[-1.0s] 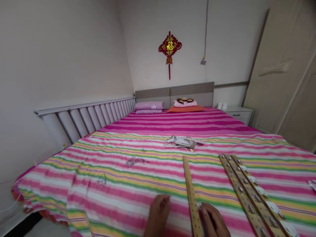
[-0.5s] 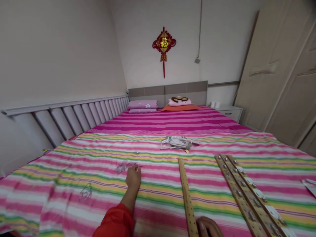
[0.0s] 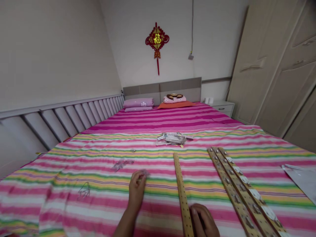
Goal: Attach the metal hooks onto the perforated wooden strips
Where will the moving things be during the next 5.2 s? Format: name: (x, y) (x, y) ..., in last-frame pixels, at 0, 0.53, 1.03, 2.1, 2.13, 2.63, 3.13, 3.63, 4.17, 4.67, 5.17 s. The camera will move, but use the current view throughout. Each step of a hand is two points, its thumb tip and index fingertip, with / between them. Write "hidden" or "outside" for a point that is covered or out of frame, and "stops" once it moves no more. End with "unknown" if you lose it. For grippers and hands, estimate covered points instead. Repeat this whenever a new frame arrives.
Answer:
metal hook with clear adhesive pad: (144, 174) (165, 221) (181, 236) outside outside outside outside outside outside outside outside
left hand: (145, 175)/(145, 174) (170, 221)/(167, 221) (180, 229)/outside outside outside outside outside (186, 234)/outside (190, 228)/outside (187, 229)/outside (189, 224)/outside
right hand: (193, 211)/(191, 211) (198, 222)/(195, 224) outside (201, 236)/(202, 230) (202, 236)/(202, 228) outside outside outside (196, 236)/outside (196, 236)/outside (197, 229)/outside

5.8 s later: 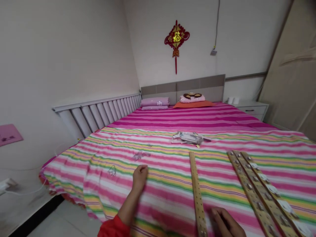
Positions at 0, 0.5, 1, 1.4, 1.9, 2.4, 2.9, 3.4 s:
metal hook with clear adhesive pad: hidden (135, 158) (146, 167) (181, 188) (197, 192) (199, 202) (199, 209) (199, 210)
left hand: (147, 167)/(148, 168) (135, 160)/(136, 159) (146, 168)/(145, 170) (184, 195)/(179, 194) (201, 202)/(195, 200) (197, 202)/(199, 208) (196, 202)/(195, 204) (197, 202)/(194, 205)

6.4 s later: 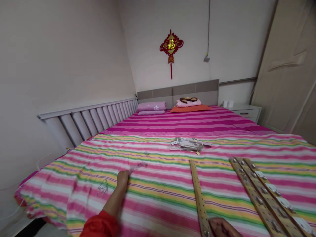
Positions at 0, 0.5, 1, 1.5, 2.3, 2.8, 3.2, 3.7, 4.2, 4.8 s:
metal hook with clear adhesive pad: hidden (159, 207) outside outside outside outside outside (214, 222) (205, 210) (203, 209)

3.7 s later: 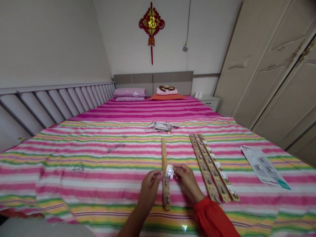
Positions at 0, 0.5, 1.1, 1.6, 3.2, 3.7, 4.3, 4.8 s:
metal hook with clear adhesive pad: hidden hidden hidden hidden (108, 151) (107, 151) (150, 165) (163, 165)
left hand: (161, 175)/(161, 172) (158, 169)/(163, 166) (158, 169)/(164, 166) (160, 171)/(165, 166) (110, 151)/(107, 149) (107, 153)/(107, 154) (150, 165)/(148, 163) (161, 171)/(165, 168)
right hand: (173, 168)/(174, 166) (168, 161)/(168, 160) (167, 161)/(167, 161) (167, 161)/(167, 161) (169, 160)/(169, 163) (170, 160)/(169, 163) (171, 160)/(171, 163) (166, 166)/(167, 168)

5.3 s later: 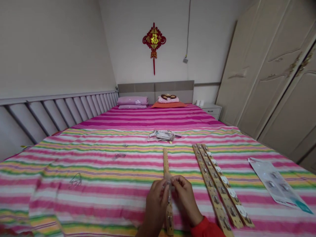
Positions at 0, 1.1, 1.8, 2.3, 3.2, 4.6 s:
metal hook with clear adhesive pad: (168, 182) (167, 169) stops
metal hook with clear adhesive pad: (119, 155) (119, 155) (119, 155) (119, 155) hidden (131, 171)
left hand: (166, 186)/(168, 181) (160, 172)/(165, 167) (161, 173)/(167, 166) (162, 173)/(167, 167) unknown
right hand: (172, 178)/(173, 182) (168, 164)/(172, 169) (168, 164)/(171, 169) (167, 164)/(171, 169) (171, 163)/(173, 172) (171, 164)/(173, 171)

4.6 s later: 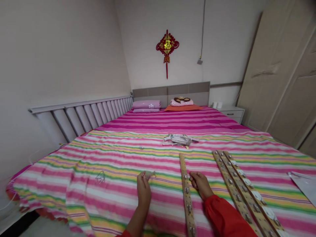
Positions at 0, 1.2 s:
metal hook with clear adhesive pad: (149, 174) (154, 178)
left hand: (144, 175)/(145, 173) (150, 180)/(152, 176)
right hand: (190, 171)/(193, 179) (160, 180)/(161, 184)

